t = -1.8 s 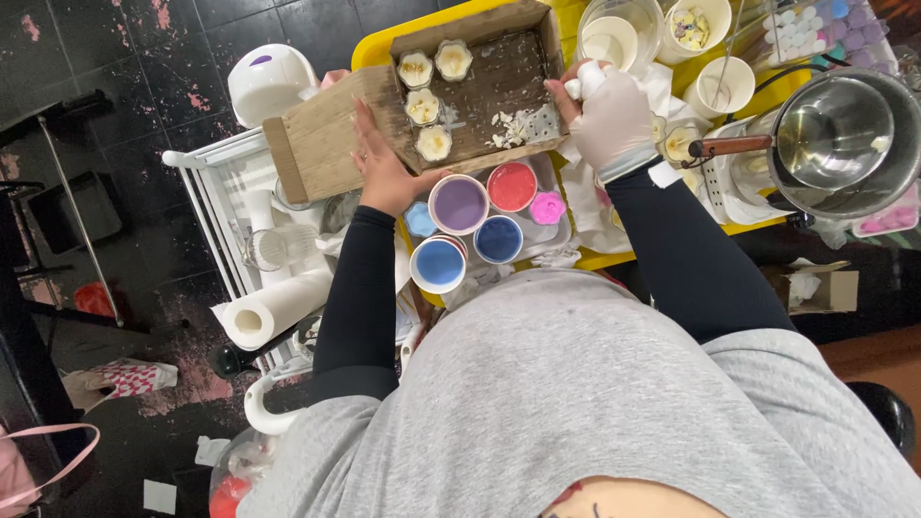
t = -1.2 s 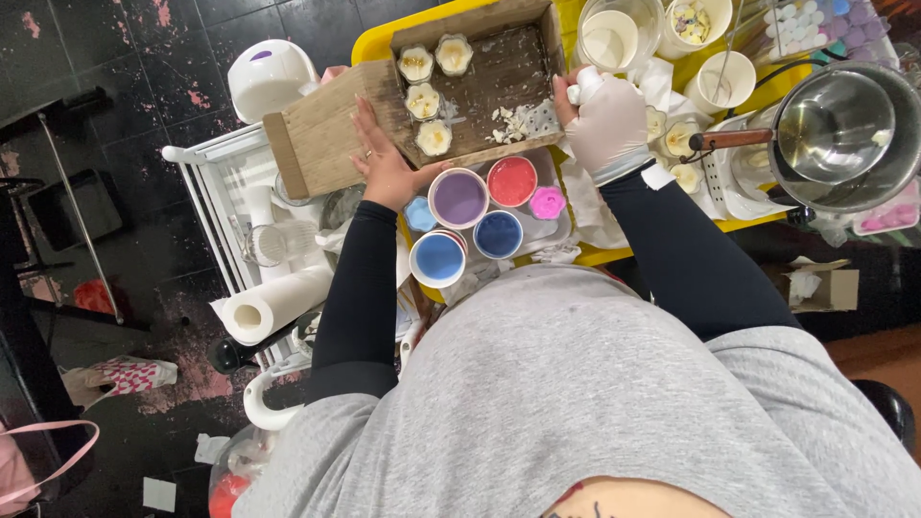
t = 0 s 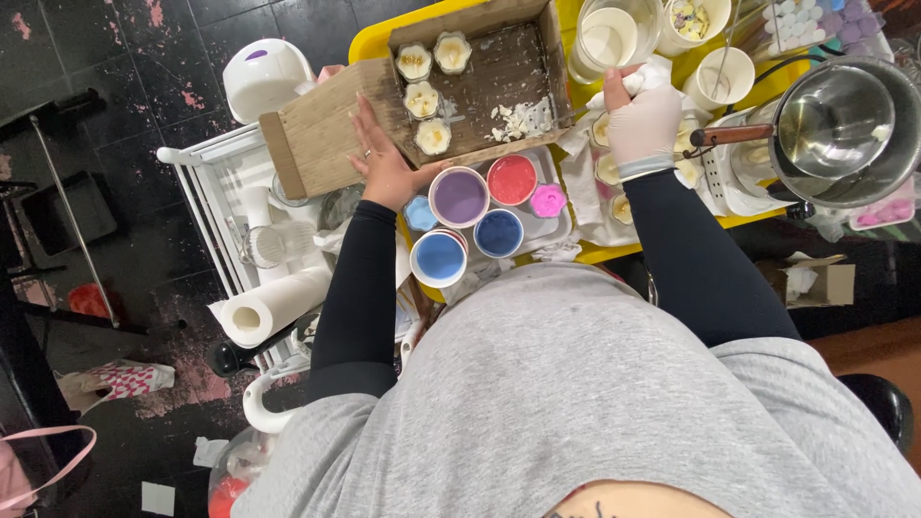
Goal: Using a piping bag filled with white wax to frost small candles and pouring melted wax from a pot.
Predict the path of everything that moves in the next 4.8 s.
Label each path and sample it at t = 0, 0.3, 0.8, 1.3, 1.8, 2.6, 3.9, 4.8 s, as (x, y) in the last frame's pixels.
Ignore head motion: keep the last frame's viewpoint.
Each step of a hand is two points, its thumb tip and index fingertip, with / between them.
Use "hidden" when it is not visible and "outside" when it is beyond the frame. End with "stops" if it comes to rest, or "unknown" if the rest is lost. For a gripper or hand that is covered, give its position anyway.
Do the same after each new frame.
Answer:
white-handled metal spoon: (593, 114) (595, 108) (589, 111) (577, 117) (576, 119) (896, 147) (848, 194) (872, 188)
left hand: (451, 168)/(356, 102) (452, 167)/(356, 102) (451, 168)/(355, 103) (450, 168)/(354, 103) (449, 167)/(354, 103) (441, 166)/(352, 104) (434, 165)/(343, 101) (432, 167)/(343, 103)
right hand: (606, 71)/(611, 78) (605, 82)/(614, 93) (593, 91)/(599, 110) (584, 96)/(588, 111) (600, 97)/(597, 117) outside (832, 218)/(834, 213) (891, 196)/(910, 189)

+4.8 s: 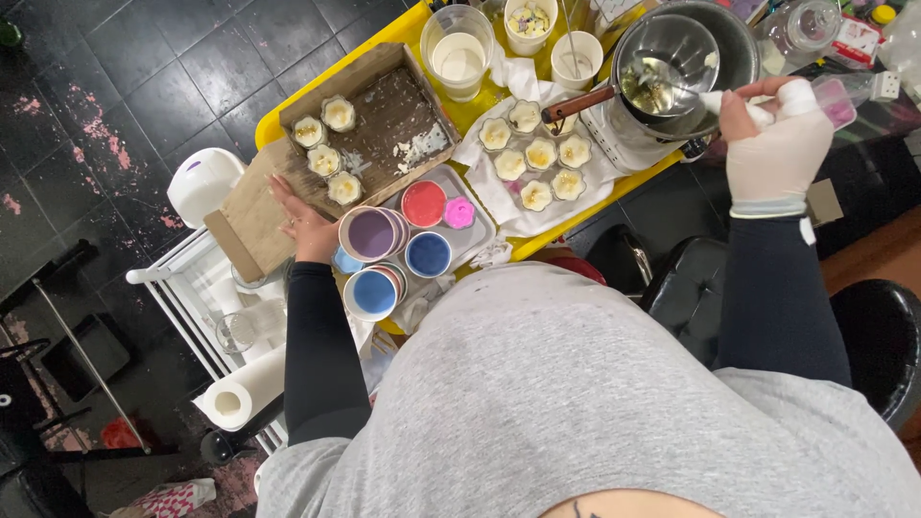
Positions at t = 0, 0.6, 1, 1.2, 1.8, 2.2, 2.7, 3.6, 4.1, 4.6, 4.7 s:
white-handled metal spoon: (712, 101) (743, 64) (755, 69) (747, 83) (702, 98) (698, 107) (688, 114) (733, 95) (713, 108) (695, 110) (694, 112)
right hand: (729, 102)/(742, 90) (759, 78)/(775, 77) (778, 75)/(778, 67) (780, 55)/(785, 65) (715, 111)/(713, 108) (698, 126)/(702, 124) (688, 130)/(697, 126) (770, 77)/(778, 80) (722, 112)/(729, 114) (711, 137)/(708, 126) (705, 135)/(707, 127)

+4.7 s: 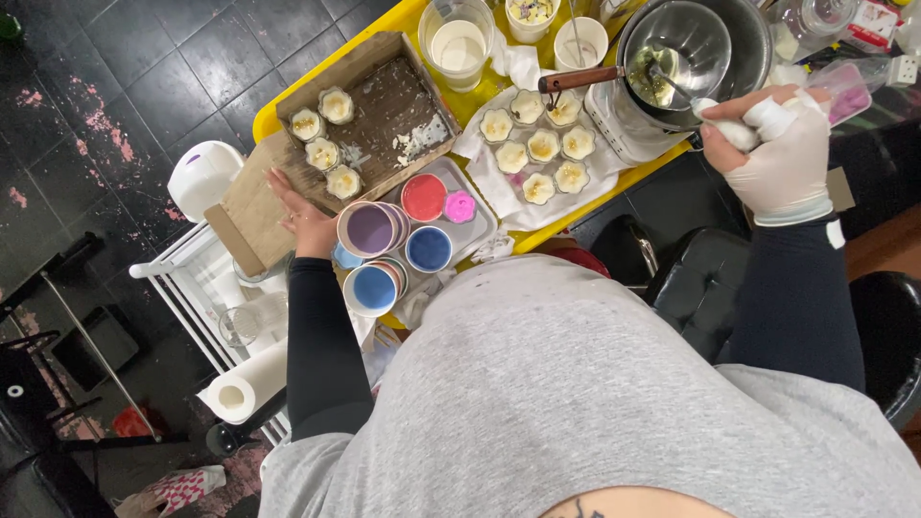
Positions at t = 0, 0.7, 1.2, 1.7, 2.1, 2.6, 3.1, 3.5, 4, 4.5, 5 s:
white-handled metal spoon: (702, 107) (704, 98) (713, 95) (741, 90) (763, 81) (784, 77) (733, 69) (417, 125) (406, 124) (397, 104) (447, 87)
right hand: (714, 131)/(716, 122) (719, 113)/(724, 105) (735, 96)/(739, 91) (780, 98)/(781, 96) (804, 78)/(813, 76) (842, 68)/(839, 76) (833, 42)/(780, 79) (415, 131)/(430, 114) (389, 119)/(409, 110) (387, 100)/(407, 99) (432, 84)/(447, 89)

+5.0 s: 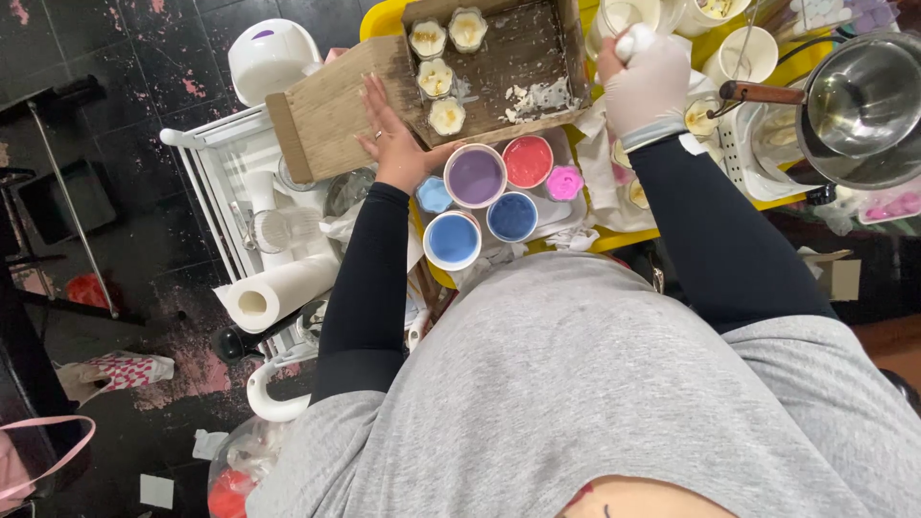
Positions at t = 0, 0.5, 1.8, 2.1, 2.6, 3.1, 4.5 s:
white-handled metal spoon: (619, 55) (615, 83) (586, 86) (562, 89) (549, 94) (567, 76) (582, 83)
right hand: (605, 45)/(615, 57) (623, 50)/(627, 67) (598, 78)/(607, 71) (548, 97)/(559, 84) (534, 103)/(543, 89) (558, 78)/(569, 66) (568, 92)/(579, 80)

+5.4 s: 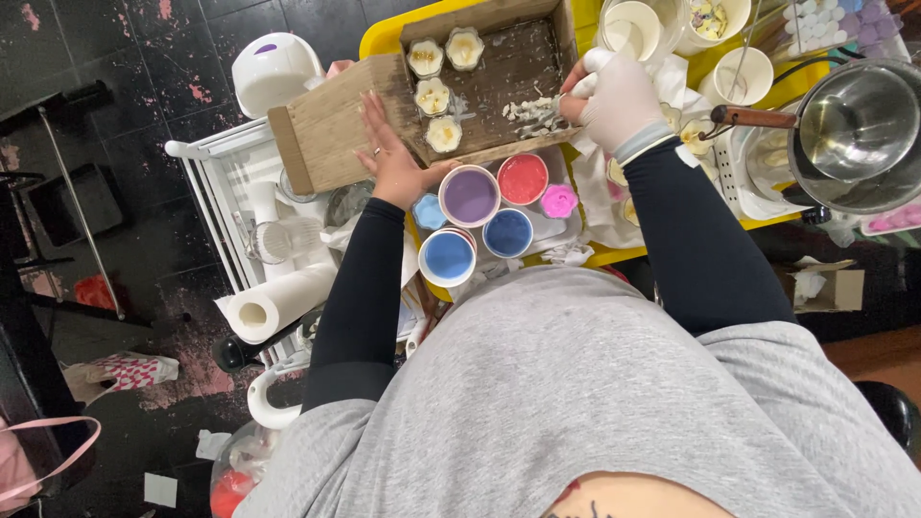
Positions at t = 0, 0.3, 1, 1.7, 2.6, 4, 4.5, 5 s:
white-handled metal spoon: (573, 94) (593, 86) (590, 100) (582, 100) (592, 103) (881, 117) outside (883, 177)
left hand: (462, 167)/(362, 100) (463, 167)/(365, 99) (462, 166)/(364, 99) (461, 166)/(365, 99) (461, 164)/(365, 99) (449, 160)/(375, 99) (399, 156)/(319, 123) (729, 183)/(748, 138)
right hand: (563, 106)/(569, 94) (582, 98)/(591, 85) (588, 98)/(601, 88) (569, 97)/(584, 91) (584, 104)/(598, 96) outside outside (895, 187)/(905, 166)

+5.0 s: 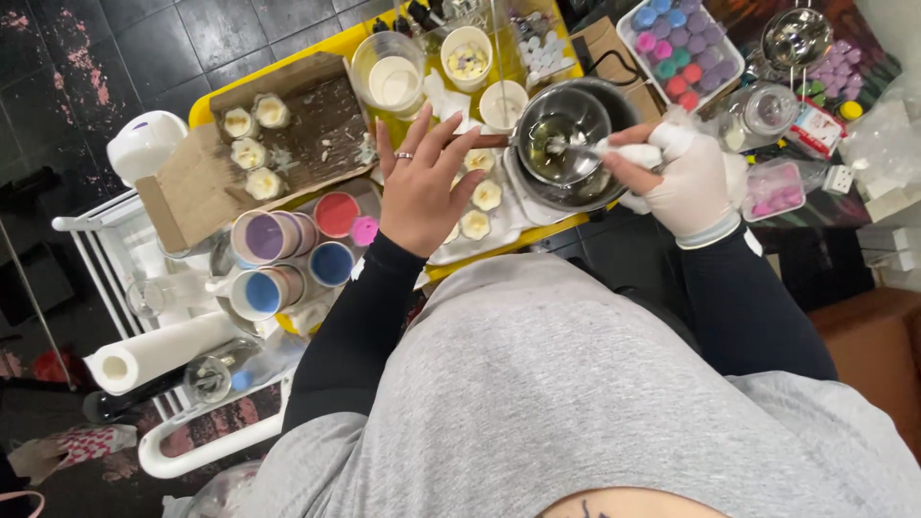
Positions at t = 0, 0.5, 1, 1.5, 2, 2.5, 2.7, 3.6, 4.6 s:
white-handled metal spoon: (602, 150) (602, 134) (596, 133) (592, 139) (576, 169) (584, 125) (573, 127) (570, 142) (605, 184)
small steel melting pot with wooden handle: (564, 135) (549, 148) (544, 152) stops
left hand: (481, 173)/(476, 132) (473, 169)/(470, 151) (470, 172)/(468, 159) (467, 172)/(463, 160) stops
right hand: (609, 157)/(618, 137) (610, 138)/(611, 128) (603, 137)/(603, 130) (610, 150)/(609, 137) (588, 183)/(594, 176) (592, 118)/(602, 112) (590, 132)/(598, 105) (580, 124)/(588, 117) (609, 183)/(624, 186)

